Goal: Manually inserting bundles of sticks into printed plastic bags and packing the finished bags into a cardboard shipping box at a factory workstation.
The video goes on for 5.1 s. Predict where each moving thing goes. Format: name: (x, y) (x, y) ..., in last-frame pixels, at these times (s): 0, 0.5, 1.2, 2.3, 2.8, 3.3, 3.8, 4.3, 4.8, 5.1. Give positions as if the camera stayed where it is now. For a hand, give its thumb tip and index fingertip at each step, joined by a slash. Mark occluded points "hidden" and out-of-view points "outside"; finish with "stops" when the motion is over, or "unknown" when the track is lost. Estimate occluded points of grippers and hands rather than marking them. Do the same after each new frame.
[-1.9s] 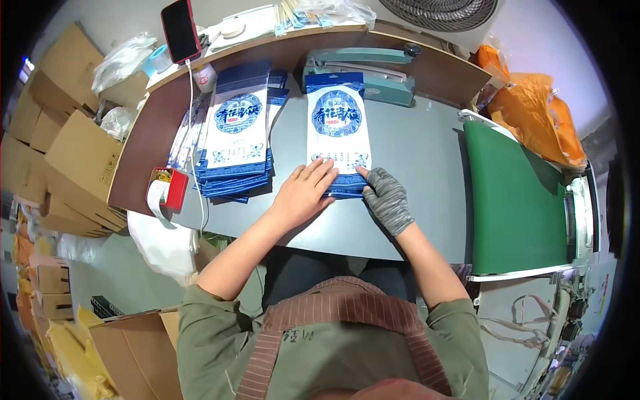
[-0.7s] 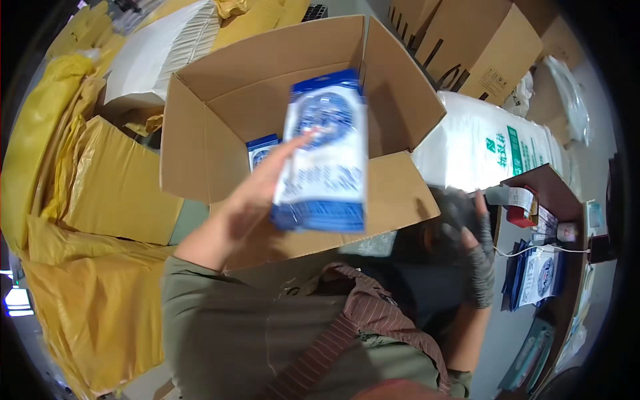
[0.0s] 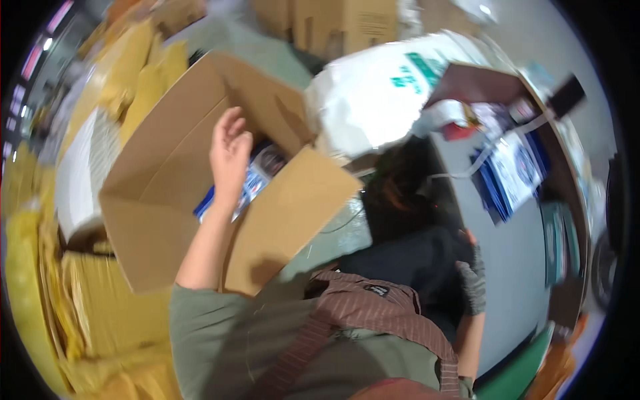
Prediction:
bundle of wrapped chopsticks: hidden outside outside (549, 381) (549, 364) (541, 316) (550, 307) (548, 329) (519, 320) (535, 331)
blue-and-white printed plastic bag: (520, 168) (520, 168) (520, 168) (520, 168) (520, 168) (520, 170) (518, 169) (504, 237) (510, 228) (512, 269)
left hand: (250, 140)/(238, 116) (484, 311)/(502, 309) (513, 310)/(520, 306) (546, 333)/(549, 325) (483, 327)/(489, 326) (494, 195)/(502, 191) (501, 179)/(502, 175) (482, 281)/(488, 281) (499, 278)/(505, 278) (491, 297)/(499, 297)
right hand: (462, 268)/(473, 230) (466, 359)/(477, 350) outside (531, 329)/(542, 332) (512, 315)/(530, 308) (503, 285)/(494, 282) (505, 286)/(500, 283) (505, 295)/(506, 289) (484, 276)/(491, 271) (497, 303)/(496, 287)

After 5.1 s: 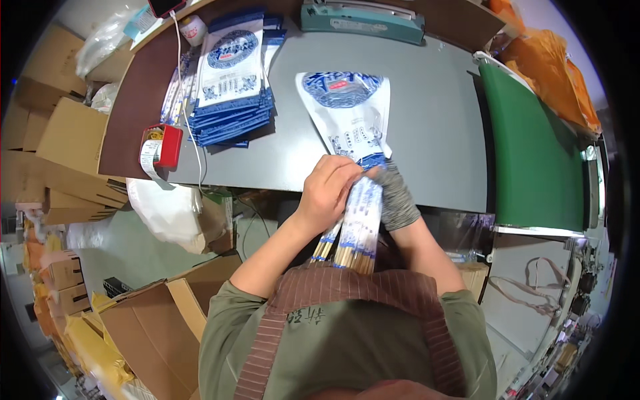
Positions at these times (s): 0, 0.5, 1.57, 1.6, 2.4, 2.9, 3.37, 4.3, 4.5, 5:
bundle of wrapped chopsticks: (358, 218) (353, 235) (351, 183) (355, 194) hidden hidden hidden hidden hidden hidden
blue-and-white printed plastic bag: (347, 112) (335, 149) (340, 106) (342, 113) (387, 70) (334, 92) (339, 70) (327, 84) stops
bundle of wrapped chopsticks: hidden hidden hidden hidden (580, 180) (580, 180) (580, 180) (566, 172) (565, 168) (549, 143)
left hand: (354, 174)/(355, 166) (340, 202)/(339, 198) (327, 175)/(326, 146) (328, 179)/(329, 150) outside (339, 167)/(356, 144) (383, 143)/(386, 116) (387, 120)/(392, 108) (388, 128)/(394, 109) (432, 128)/(429, 113)
right hand: (367, 166)/(356, 150) (353, 211)/(349, 187) (382, 155)/(385, 143) (383, 158)/(384, 147) (450, 15)/(434, 1) (461, 158)/(456, 145) (536, 189)/(547, 187) (538, 163)/(555, 159) (558, 164)/(571, 169) (537, 147)/(549, 147)

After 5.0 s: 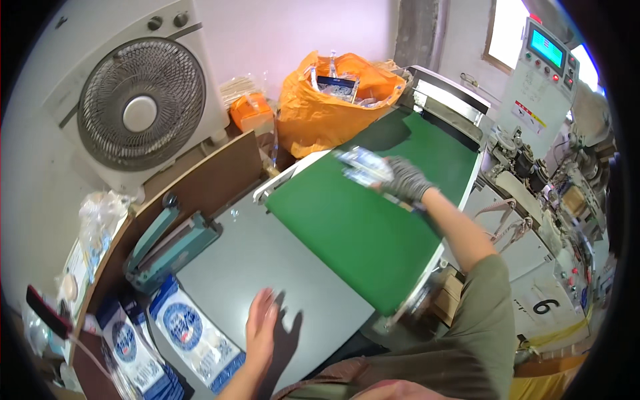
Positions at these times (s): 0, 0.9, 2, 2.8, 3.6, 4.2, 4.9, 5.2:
bundle of wrapped chopsticks: (375, 175) outside outside outside (306, 396) outside hidden hidden
blue-and-white printed plastic bag: (130, 348) (130, 348) (135, 345) (243, 314) (235, 328) (247, 319) (253, 338) (218, 324)
left hand: (272, 309)/(265, 291) (313, 378)/(309, 354) (157, 379)/(152, 377) (290, 346)/(286, 331) (287, 364)/(283, 357) (267, 377)/(251, 364) (183, 394)/(171, 374) (134, 361)/(135, 329)
right hand: (371, 188)/(383, 164) (249, 371)/(234, 301) (253, 372)/(254, 369) (312, 350)/(307, 345) (289, 356)/(287, 348) (288, 358)/(274, 323) (273, 341)/(245, 335) (200, 301)/(185, 298)

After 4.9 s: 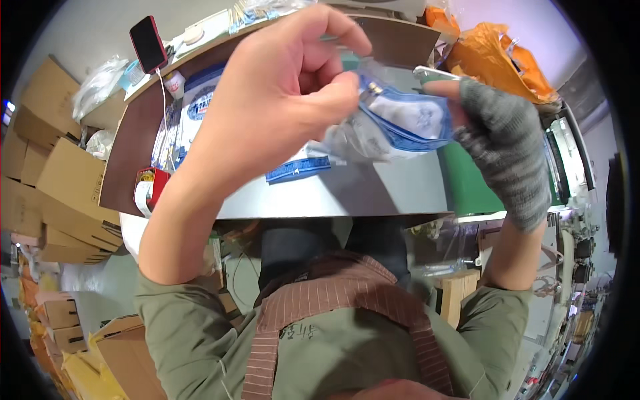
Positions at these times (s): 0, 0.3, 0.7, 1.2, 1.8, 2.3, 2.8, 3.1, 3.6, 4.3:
blue-and-white printed plastic bag: (298, 162) (298, 162) (298, 162) (261, 125) (251, 207) (190, 356) (200, 336) hidden hidden hidden
blue-and-white printed plastic bag: (385, 122) (352, 100) (295, 38) (291, 109) (299, 184) (174, 306) (191, 337) (187, 354) (187, 354) hidden
bundle of wrapped chopsticks: hidden hidden (536, 145) (536, 145) hidden hidden hidden hidden hidden (478, 153)
left hand: (343, 75)/(351, 55) (308, 34)/(331, 22) (247, 43)/(262, 21) (282, 167)/(288, 152) (313, 248)/(318, 230) (178, 335)/(179, 313) (188, 350)/(202, 345) (172, 369)/(170, 372) (246, 252)/(229, 225) (397, 186)/(389, 149)
right hand: (445, 101)/(432, 81) (412, 43)/(395, 37) (345, 21)/(335, 12) (334, 165)/(324, 153) (314, 146)/(280, 168) (170, 313)/(172, 302) (186, 232)/(183, 210) (236, 207)/(227, 184) (321, 218)/(306, 209) (522, 154)/(529, 153)

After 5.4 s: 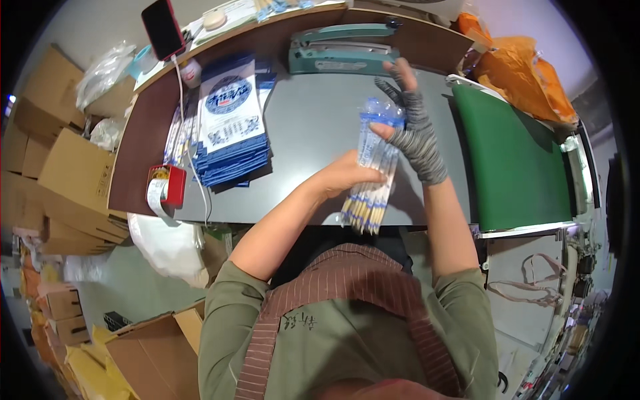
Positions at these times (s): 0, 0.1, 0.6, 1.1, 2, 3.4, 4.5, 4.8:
bundle of wrapped chopsticks: (373, 165) (365, 196) (349, 229) (363, 218) (386, 232) (402, 239) (397, 241) (378, 235)
blue-and-white printed plastic bag: (230, 105) (230, 105) (230, 105) (230, 105) (327, 128) (341, 146) (355, 146) (323, 146)
left hand: (384, 179)/(390, 163) (375, 197)/(384, 183) (345, 246)/(344, 242) (222, 155)/(226, 145) (351, 185)/(348, 176) (355, 208)/(355, 200) (366, 203)/(363, 201) (355, 186)/(355, 184)
right hand: (366, 135)/(381, 75) (354, 149)/(352, 112) (336, 180)/(331, 181) (361, 167)/(356, 171) (395, 182)/(385, 184) (431, 180)/(408, 190) (419, 180)/(400, 188) (375, 180)/(367, 187)

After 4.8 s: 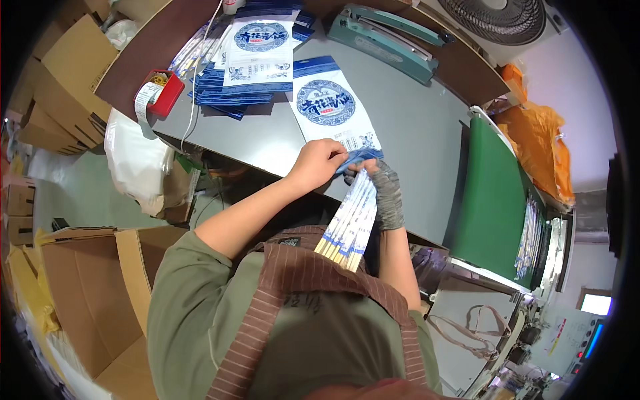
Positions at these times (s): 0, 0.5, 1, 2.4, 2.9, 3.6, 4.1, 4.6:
bundle of wrapped chopsticks: (351, 218) (343, 212) (330, 237) hidden hidden hidden hidden hidden
blue-and-white printed plastic bag: (330, 112) (333, 115) (353, 151) (412, 60) (341, 93) (341, 93) (341, 93) (332, 89)
bundle of wrapped chopsticks: (528, 237) (528, 237) (528, 237) (528, 237) (460, 192) (409, 150) (436, 133) (356, 196)
left hand: (346, 162)/(346, 160) (337, 167)/(337, 166) (324, 220)/(340, 212) (381, 24)/(405, 26) (397, 162)/(393, 154) (421, 125)/(407, 121) (412, 168)/(422, 121) (307, 149)/(306, 143)
right hand: (369, 162)/(358, 167) (357, 155)/(348, 159) (336, 236)/(344, 212) (475, 92)/(462, 70) (497, 221)/(506, 217) (411, 133)/(420, 128) (422, 140)/(452, 99) (372, 152)/(363, 155)

